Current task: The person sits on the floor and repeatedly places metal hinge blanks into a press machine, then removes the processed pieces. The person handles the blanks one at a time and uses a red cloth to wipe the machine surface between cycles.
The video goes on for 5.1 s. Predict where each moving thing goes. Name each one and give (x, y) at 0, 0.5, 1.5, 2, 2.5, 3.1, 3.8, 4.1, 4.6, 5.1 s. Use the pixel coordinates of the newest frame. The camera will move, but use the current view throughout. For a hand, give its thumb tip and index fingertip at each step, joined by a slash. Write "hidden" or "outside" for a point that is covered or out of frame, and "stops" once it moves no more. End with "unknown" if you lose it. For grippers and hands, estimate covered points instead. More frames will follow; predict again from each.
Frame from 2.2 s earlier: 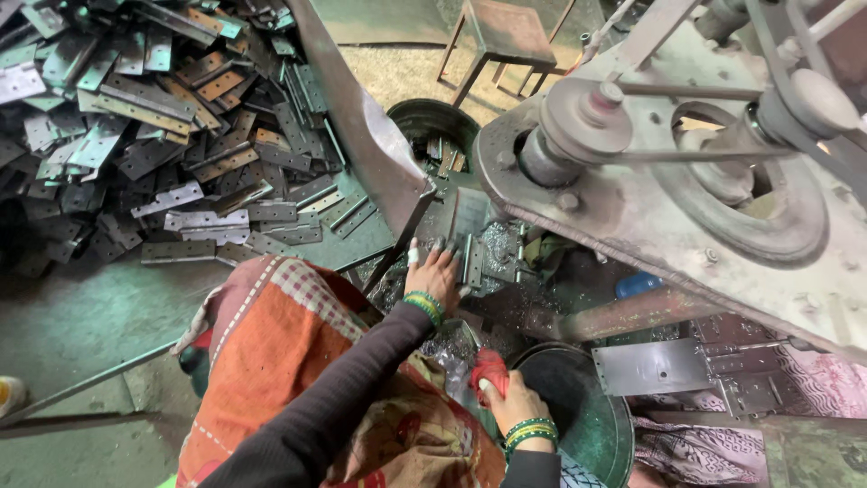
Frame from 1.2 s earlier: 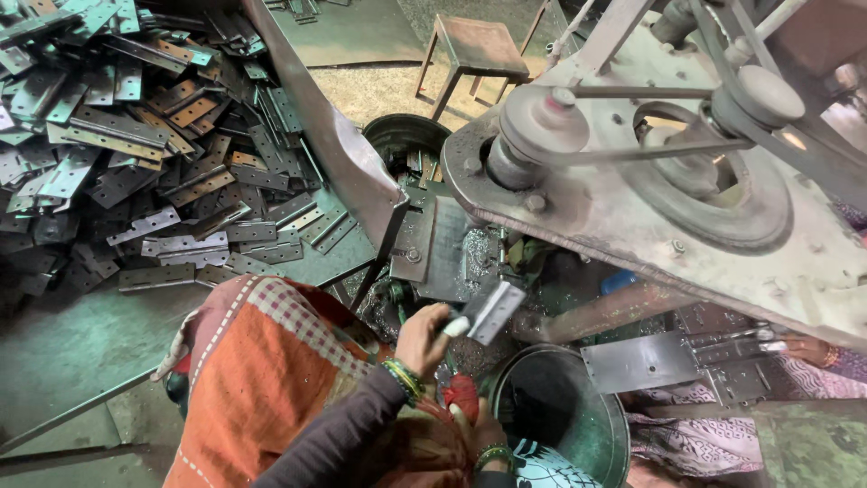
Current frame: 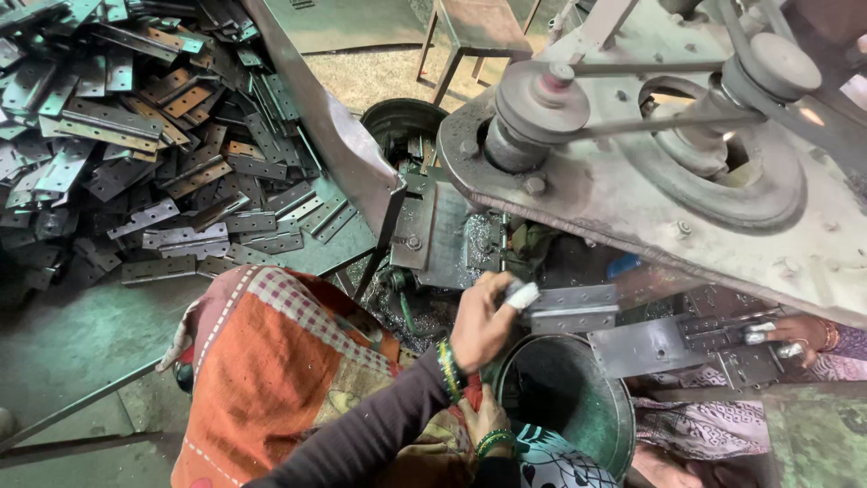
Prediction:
steel hinge with holes: (572, 309) (452, 259) (455, 255) (452, 252) (452, 243) (452, 231) (454, 227) (447, 214) stops
left hand: (517, 301)/(515, 294) (435, 285)/(440, 284) (451, 290)/(446, 259) (442, 289)/(444, 264) (447, 267)/(447, 239) (438, 261)/(446, 232) (439, 264)/(445, 232) (443, 251)/(448, 224) (445, 241)/(447, 220) (451, 237)/(450, 214)
right hand: (456, 391)/(484, 377) (455, 391)/(483, 382) (471, 401)/(496, 394) (462, 406)/(486, 392) (461, 406)/(488, 390) (468, 404)/(491, 390) (467, 399)/(492, 384) (475, 405)/(499, 391) (480, 396)/(505, 381) (473, 401)/(497, 385)

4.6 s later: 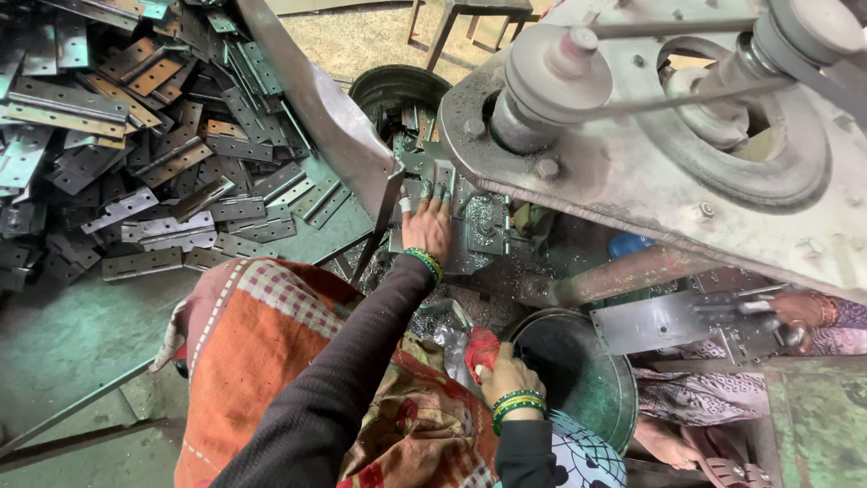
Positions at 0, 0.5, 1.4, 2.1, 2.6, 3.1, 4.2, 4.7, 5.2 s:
steel hinge with holes: (440, 184) (442, 183) (447, 217) (444, 226) (446, 222) (444, 227) (448, 217) (448, 205) (446, 203)
lever handle wrapped in red cloth: (481, 351) (477, 359) (460, 357) (476, 353) (475, 354) (468, 360) (466, 362) (478, 355) (477, 353)
left hand: (441, 216)/(443, 194) (448, 212)/(446, 187) (450, 235)/(442, 220) (452, 249)/(436, 226) (445, 254)/(439, 217) (437, 264)/(437, 237) (440, 246)/(441, 217) (439, 231)/(439, 210) (435, 236)/(435, 215)
right hand: (481, 371)/(505, 355) (474, 376)/(497, 358) (452, 368)/(478, 353) (470, 371)/(494, 361) (471, 371)/(496, 356) (461, 375)/(485, 362) (465, 375)/(489, 360) (473, 373)/(497, 363) (473, 373)/(497, 361)

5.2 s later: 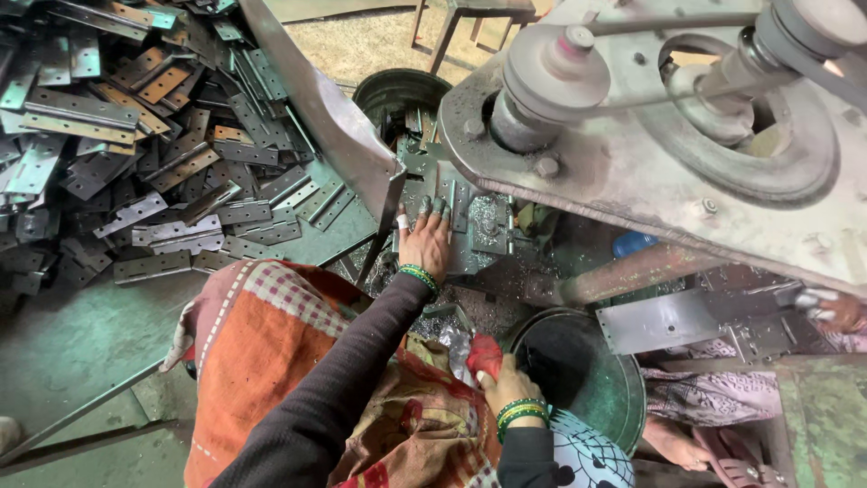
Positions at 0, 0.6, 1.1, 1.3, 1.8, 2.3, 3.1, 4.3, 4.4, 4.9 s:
left hand: (440, 238)/(440, 218) (439, 239)/(442, 213) (440, 241)/(441, 218) (437, 246)/(441, 219) (443, 242)/(443, 221) (445, 243)/(445, 220) (440, 243)/(442, 221) (454, 256)/(450, 233) (448, 265)/(449, 252) (324, 204)/(312, 193)

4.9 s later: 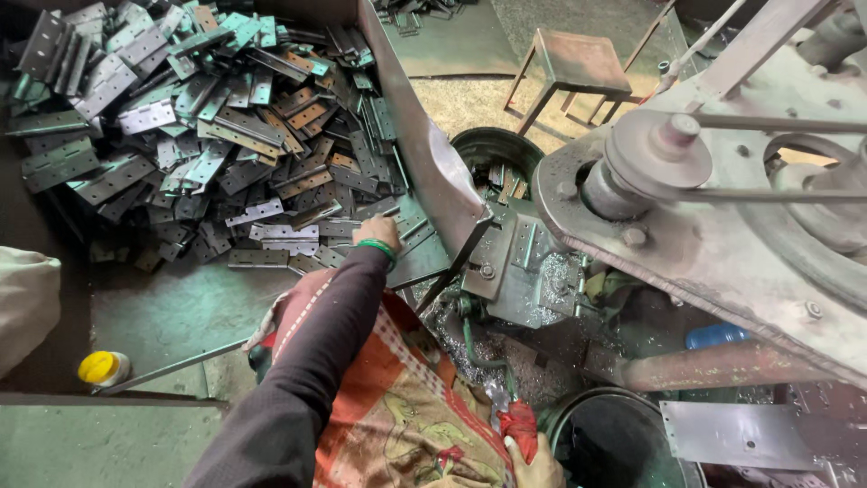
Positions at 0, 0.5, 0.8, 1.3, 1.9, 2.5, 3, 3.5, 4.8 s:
steel hinge with holes: (530, 244) (530, 244) (530, 244) (530, 244) (530, 244) (530, 244) (531, 233) (536, 225) (536, 224)
steel hinge with holes: (412, 236) (427, 254) (427, 252) (411, 244) (428, 277) (511, 314) (523, 285) (521, 288) (524, 274)
left hand: (405, 238)/(396, 226) (427, 265)/(404, 241) (435, 263)/(423, 230) (420, 245)/(400, 233) (404, 279)/(387, 277) (481, 345)/(465, 324) (522, 295)/(523, 273) (516, 319)/(514, 290) (522, 301)/(517, 274)
right hand: (504, 436)/(532, 428) (509, 447)/(538, 440) (512, 451)/(538, 443) (511, 451)/(545, 443) (507, 444)/(537, 437) (508, 440)/(536, 435) (529, 445)/(555, 444) (520, 443)/(547, 441) (512, 443)/(541, 434)

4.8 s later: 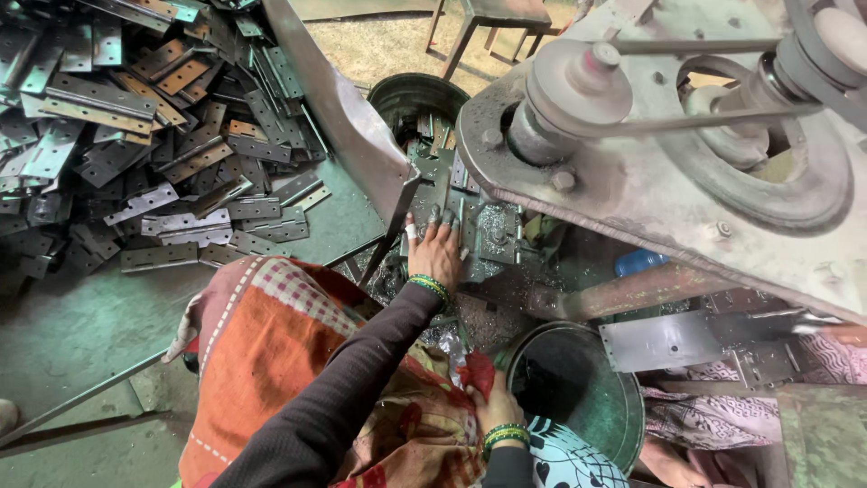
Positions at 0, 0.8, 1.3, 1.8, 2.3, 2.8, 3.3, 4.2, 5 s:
steel hinge with holes: (458, 225) (462, 223) (462, 211) (461, 212) (453, 194) (454, 192) (455, 191) (466, 240) (462, 239)
left hand: (461, 251)/(453, 225) (453, 251)/(451, 235) (448, 237)/(453, 216) (447, 244)/(453, 215) (452, 229)/(456, 206) (448, 221)/(454, 201) (451, 209)/(461, 193) (468, 251)/(463, 233) (458, 267)/(455, 238)

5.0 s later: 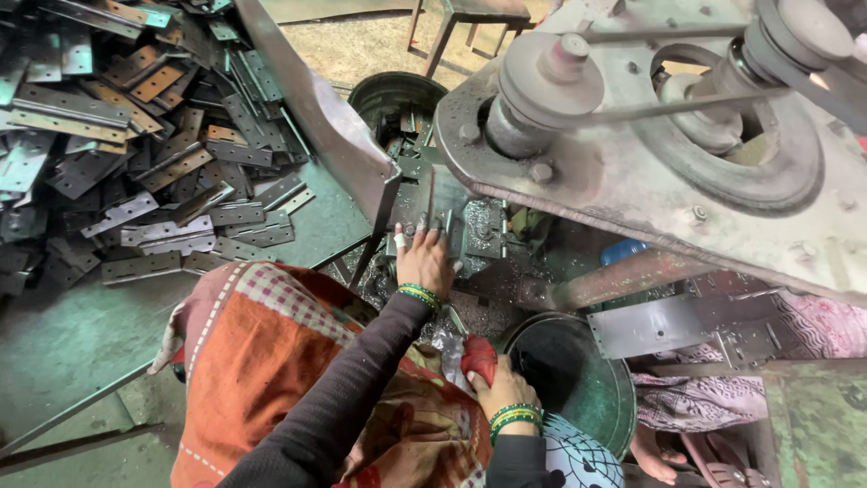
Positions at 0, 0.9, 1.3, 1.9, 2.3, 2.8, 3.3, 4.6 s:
steel hinge with holes: (448, 236) (442, 233) (446, 223) (444, 222) (446, 220) (447, 208) (447, 209) (446, 175)
left hand: (447, 264)/(441, 235) (437, 263)/(436, 240) (442, 251)/(438, 225) (437, 254)/(435, 230) (432, 252)/(436, 231) (433, 239)/(438, 214) (431, 247)/(436, 227) (440, 234)/(448, 199)
right hand: (474, 378)/(500, 368) (458, 383)/(483, 368) (471, 373)/(497, 355) (472, 378)/(498, 363) (459, 380)/(483, 362) (460, 378)/(486, 364) (466, 377)/(489, 366) (467, 385)/(490, 376)

